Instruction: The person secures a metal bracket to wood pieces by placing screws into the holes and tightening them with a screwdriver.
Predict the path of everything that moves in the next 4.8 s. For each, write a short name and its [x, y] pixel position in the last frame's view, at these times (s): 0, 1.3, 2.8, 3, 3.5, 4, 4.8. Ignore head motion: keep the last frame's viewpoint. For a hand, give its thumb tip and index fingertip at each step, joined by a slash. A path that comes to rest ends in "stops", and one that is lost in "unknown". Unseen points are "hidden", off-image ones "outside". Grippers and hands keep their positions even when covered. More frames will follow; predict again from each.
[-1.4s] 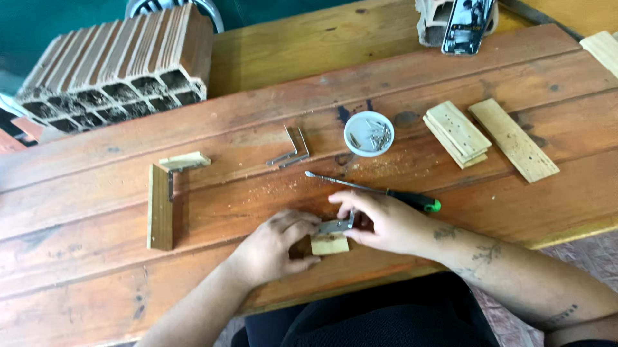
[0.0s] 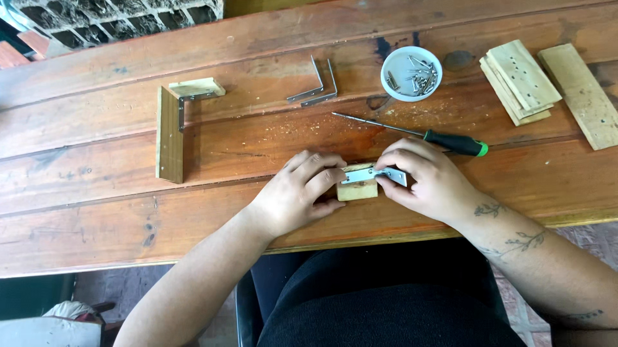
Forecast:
small wooden block: [357, 185] [353, 175] [349, 173] [349, 173] [345, 175] [345, 177] [344, 180]
metal L-bracket: [374, 173] [371, 157] [362, 157] [351, 157] [344, 158] [349, 159] [358, 161]
small metal screw: hidden hidden hidden [347, 149] hidden hidden [336, 163]
left hand: [345, 199]/[346, 176] [339, 191]/[340, 163] [337, 188]/[336, 166] [335, 188]/[334, 167] [334, 189]/[335, 162] [335, 192]/[334, 166] [336, 198]/[332, 170]
right hand: [377, 174]/[377, 169] [385, 163]/[387, 123] [354, 138]/[342, 139] [351, 145]/[340, 147] [347, 151]/[332, 146] [344, 164]/[348, 166] [353, 144]/[337, 134]

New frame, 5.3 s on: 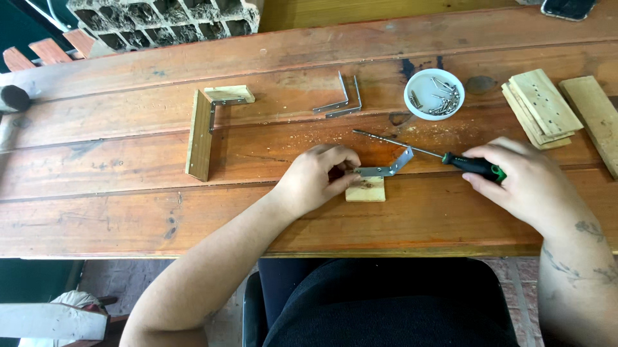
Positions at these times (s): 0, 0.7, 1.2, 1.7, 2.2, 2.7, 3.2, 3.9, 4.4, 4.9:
green and black screwdriver: [448, 158] [416, 94] [389, 109] [368, 120] [369, 122] [375, 121] [379, 129] [388, 101] [393, 105] [384, 112]
left hand: [358, 176]/[354, 169] [357, 179]/[357, 174] [356, 180]/[355, 174] [356, 180]/[353, 173] [357, 178]/[358, 173] [362, 188]/[358, 175] [363, 211]/[367, 173] [361, 210]/[365, 174] [359, 204]/[361, 170] [360, 204]/[362, 169]
right hand: [468, 178]/[467, 157] [426, 62]/[452, 20] [386, 85]/[406, 35] [364, 112]/[355, 49] [363, 121]/[357, 59] [368, 113]/[364, 53] [380, 125]/[355, 65] [380, 106]/[369, 32] [361, 84]/[387, 34] [370, 111]/[354, 68]

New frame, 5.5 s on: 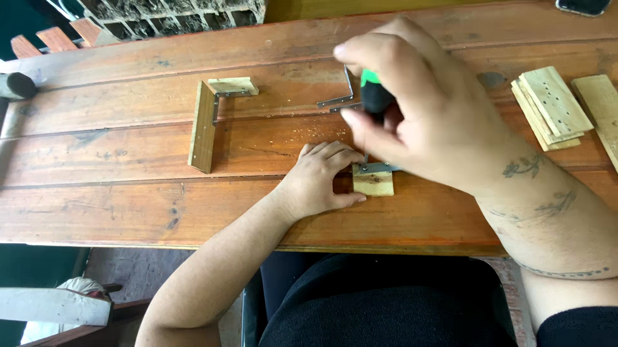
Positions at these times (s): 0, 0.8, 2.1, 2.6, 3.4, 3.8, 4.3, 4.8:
green and black screwdriver: [375, 108] [360, 99] [371, 114] [378, 105] [358, 111] [361, 97] [367, 121] [379, 113]
right hand: [349, 109]/[345, 50] [355, 108]/[336, 70] [369, 97]/[336, 59] [344, 70]/[342, 16] [355, 123]/[322, 65] [331, 103]/[347, 51] [367, 117]/[331, 77] [335, 87]/[397, 74]

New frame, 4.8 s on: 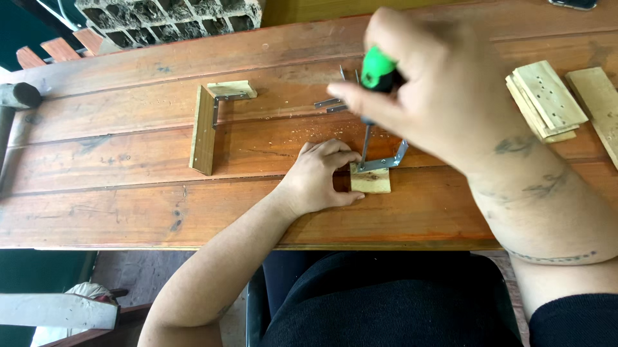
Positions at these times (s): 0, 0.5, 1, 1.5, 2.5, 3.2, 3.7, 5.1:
small wooden block: [370, 178] [370, 177] [371, 177] [368, 172] [350, 155] [328, 155] [325, 150] [320, 151]
metal L-bracket: [389, 163] [386, 163] [392, 162] [396, 166] [375, 149] [348, 164] [338, 158] [338, 158]
green and black screwdriver: [372, 111] [360, 108] [413, 126] [444, 127] [459, 184] [453, 178] [443, 178] [446, 164]
small metal screw: [362, 166] [362, 166] [364, 162] [356, 154] [345, 143] [337, 146] [334, 142] [330, 143]
left hand: [358, 199]/[361, 161] [359, 199]/[361, 163] [359, 192]/[365, 161] [354, 166]/[358, 159] [349, 173]/[341, 148] [328, 166]/[334, 135] [324, 167]/[334, 128] [320, 170]/[337, 128]
right hand: [329, 88]/[387, 72] [333, 123]/[328, 67] [421, 127]/[416, 101] [471, 127]/[474, 100] [476, 198]/[465, 181] [472, 190]/[460, 174] [459, 189]/[449, 175] [445, 175]/[449, 154]

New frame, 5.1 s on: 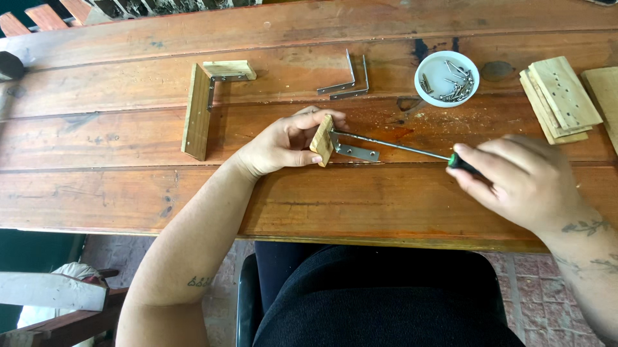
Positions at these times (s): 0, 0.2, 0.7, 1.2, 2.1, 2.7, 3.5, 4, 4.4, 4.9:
small wooden block: [323, 140] [321, 139] [324, 139] [325, 140] [325, 146] [330, 145] [328, 141] [308, 131] [306, 131] [297, 125]
metal L-bracket: [342, 148] [341, 148] [343, 150] [343, 149] [342, 157] [343, 162] [346, 155] [327, 147] [324, 149] [312, 136]
green and black screwdriver: [454, 160] [446, 166] [458, 152] [458, 152] [454, 164] [460, 167] [463, 165] [431, 171] [427, 169] [421, 176]
small metal screw: [334, 132] [334, 130] [336, 132] [336, 131] [336, 137] [340, 137] [341, 132] [319, 126] [314, 126] [306, 123]
left hand: [322, 160]/[342, 116] [322, 161]/[342, 116] [322, 157]/[340, 114] [324, 161]/[342, 116] [323, 168]/[343, 122] [329, 168]/[347, 122] [323, 151]/[346, 110] [286, 105]/[330, 108] [295, 118]/[324, 113] [287, 122]/[312, 113]
right hand: [452, 171]/[458, 150] [451, 178]/[443, 156] [460, 162]/[463, 142] [460, 163]/[472, 145] [461, 177]/[460, 161] [468, 185]/[462, 163] [468, 172]/[463, 154] [457, 175]/[430, 172] [451, 170]/[422, 171] [428, 193]/[421, 169]

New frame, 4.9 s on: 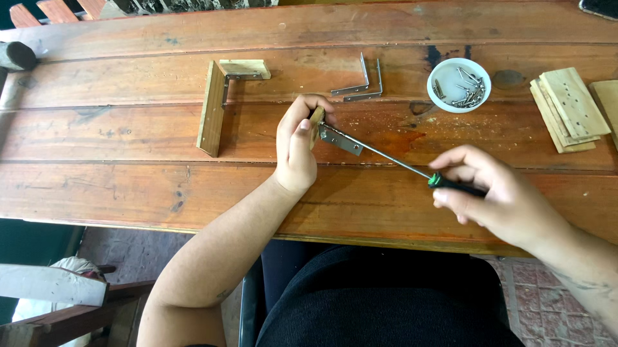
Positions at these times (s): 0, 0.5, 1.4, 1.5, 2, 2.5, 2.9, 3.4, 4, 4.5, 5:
small wooden block: [316, 125] [319, 126] [320, 126] [319, 126] [318, 122] [319, 122] [319, 121] [317, 123] [321, 124] [312, 127] [292, 124]
metal L-bracket: [330, 136] [332, 141] [332, 142] [331, 143] [328, 139] [328, 140] [327, 139] [326, 140] [330, 137] [329, 137] [318, 142]
green and black screwdriver: [434, 180] [440, 173] [435, 173] [436, 166] [434, 167] [436, 167] [436, 165] [433, 174] [435, 176] [427, 185] [445, 160]
small metal screw: [323, 123] [327, 125] [327, 125] [326, 124] [324, 123] [325, 124] [324, 124] [323, 127] hidden hidden [303, 117]
left hand: [308, 122]/[330, 114] [308, 119]/[332, 116] [311, 119]/[331, 116] [309, 122]/[330, 114] [309, 121]/[328, 114] [310, 120]/[330, 116] [310, 120]/[330, 115] [307, 121]/[330, 119] [313, 126]/[335, 123] [301, 116]/[323, 109] [275, 96]/[308, 102]
right hand: [440, 197]/[433, 173] [452, 187]/[443, 173] [444, 184]/[444, 168] [439, 175]/[444, 157] [441, 178]/[456, 165] [445, 183]/[462, 168] [449, 176]/[453, 166] [443, 183]/[437, 183] [445, 185]/[438, 192] [439, 187]/[426, 197] [450, 170]/[458, 156]

